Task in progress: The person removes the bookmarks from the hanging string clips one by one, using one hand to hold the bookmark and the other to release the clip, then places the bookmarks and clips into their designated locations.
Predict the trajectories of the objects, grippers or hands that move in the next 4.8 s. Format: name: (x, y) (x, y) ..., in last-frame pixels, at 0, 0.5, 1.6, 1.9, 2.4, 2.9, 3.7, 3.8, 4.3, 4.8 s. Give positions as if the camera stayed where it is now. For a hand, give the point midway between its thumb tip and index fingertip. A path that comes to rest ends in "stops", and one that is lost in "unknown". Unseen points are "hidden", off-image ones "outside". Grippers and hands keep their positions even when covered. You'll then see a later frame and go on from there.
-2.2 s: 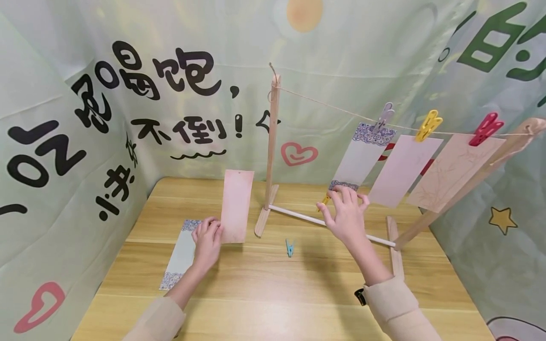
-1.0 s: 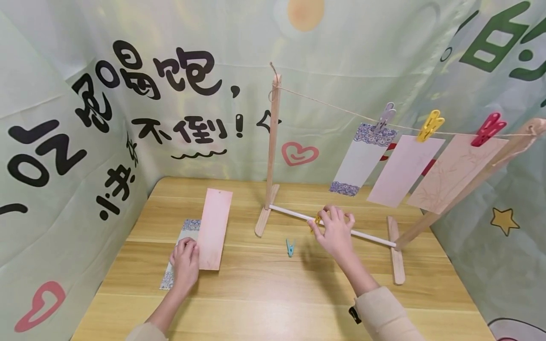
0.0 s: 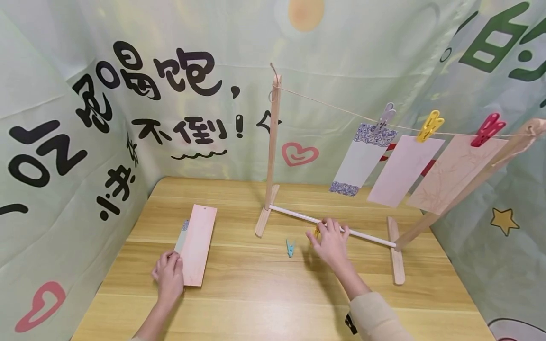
yellow plastic clip: (317, 233) (314, 240) (312, 245) hidden hidden hidden hidden hidden hidden hidden
left hand: (184, 261) (179, 265) (176, 266) (176, 267) (176, 267) (176, 267) (178, 274) (178, 274) (177, 268) (181, 261)
right hand: (317, 231) (314, 237) (313, 241) (312, 242) (311, 245) (311, 245) (311, 245) (311, 246) (311, 247) (313, 243)

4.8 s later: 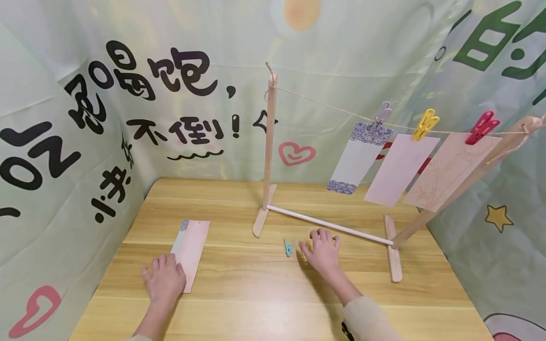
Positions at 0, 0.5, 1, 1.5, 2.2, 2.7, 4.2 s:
left hand: (179, 262) (200, 250) (225, 237) (243, 226) (268, 208) (286, 199) (326, 179)
right hand: (310, 242) (311, 233) (319, 221) (334, 201) (356, 168) (373, 142) (391, 108)

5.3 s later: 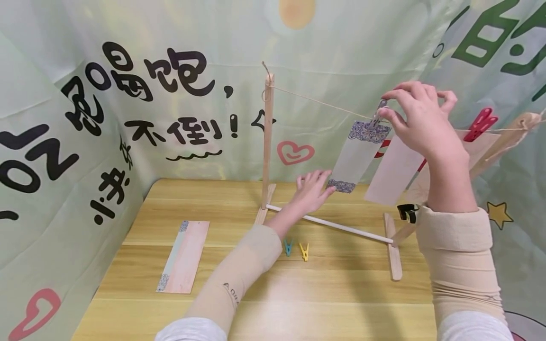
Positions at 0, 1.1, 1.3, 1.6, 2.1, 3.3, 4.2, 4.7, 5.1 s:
white bookmark with blue patterned ends: (356, 157) (355, 160) (355, 160) (355, 158) (352, 157) (341, 157) (317, 167) (304, 176) (291, 183)
grey-purple plastic clip: (380, 113) (379, 113) (379, 114) (379, 112) (380, 110) (387, 107) (377, 130) (367, 153) (357, 169)
left hand: (339, 179) (339, 182) (339, 181) (338, 180) (335, 179) (324, 179) (302, 188) (290, 196) (280, 204)
right hand: (387, 106) (388, 106) (387, 106) (388, 106) (391, 98) (407, 93) (391, 125) (378, 151) (365, 168)

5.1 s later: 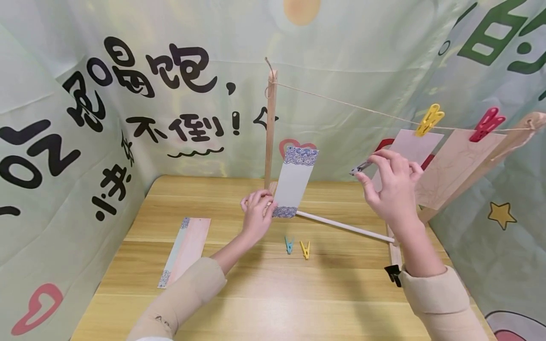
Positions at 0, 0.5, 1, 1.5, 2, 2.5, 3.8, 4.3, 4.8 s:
white bookmark with blue patterned ends: (294, 182) (278, 190) (265, 200) (251, 209) (235, 218) (222, 228) (205, 246) (201, 250) (198, 252)
grey-purple plastic clip: (361, 168) (351, 182) (343, 195) (338, 206) (333, 217) (332, 225) (329, 245) hidden hidden
left hand: (282, 203) (268, 210) (255, 220) (241, 230) (226, 239) (213, 248) (193, 261) (189, 264) (186, 264)
right hand: (369, 167) (355, 184) (344, 197) (339, 209) (335, 219) (333, 226) (330, 243) stops

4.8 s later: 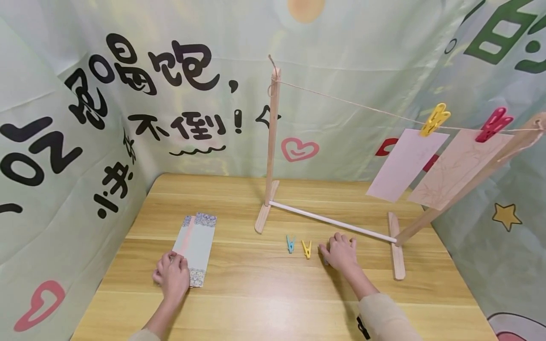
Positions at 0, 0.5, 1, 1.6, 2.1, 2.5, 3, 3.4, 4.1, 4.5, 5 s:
left hand: (187, 263) (186, 263) (185, 264) (186, 263) (186, 265) (185, 264) (185, 263) (188, 259) (215, 241) (229, 232) (256, 221)
right hand: (331, 246) (330, 245) (329, 246) (327, 245) (326, 246) (327, 246) (328, 245) (330, 241) (338, 225) (348, 216) (366, 198)

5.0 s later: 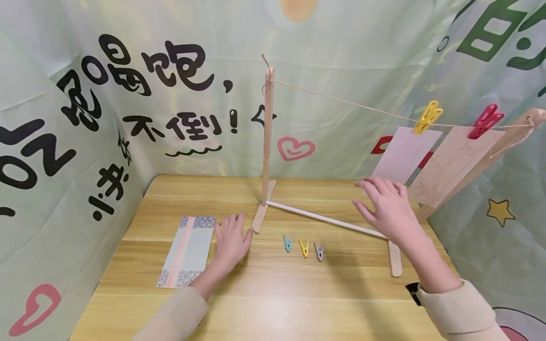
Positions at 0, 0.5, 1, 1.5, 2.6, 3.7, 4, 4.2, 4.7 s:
left hand: (253, 221) (275, 210) (295, 202) (311, 195) (353, 189) (377, 181) (377, 183) stops
right hand: (362, 196) (385, 175) (421, 142) (432, 125) (441, 105) stops

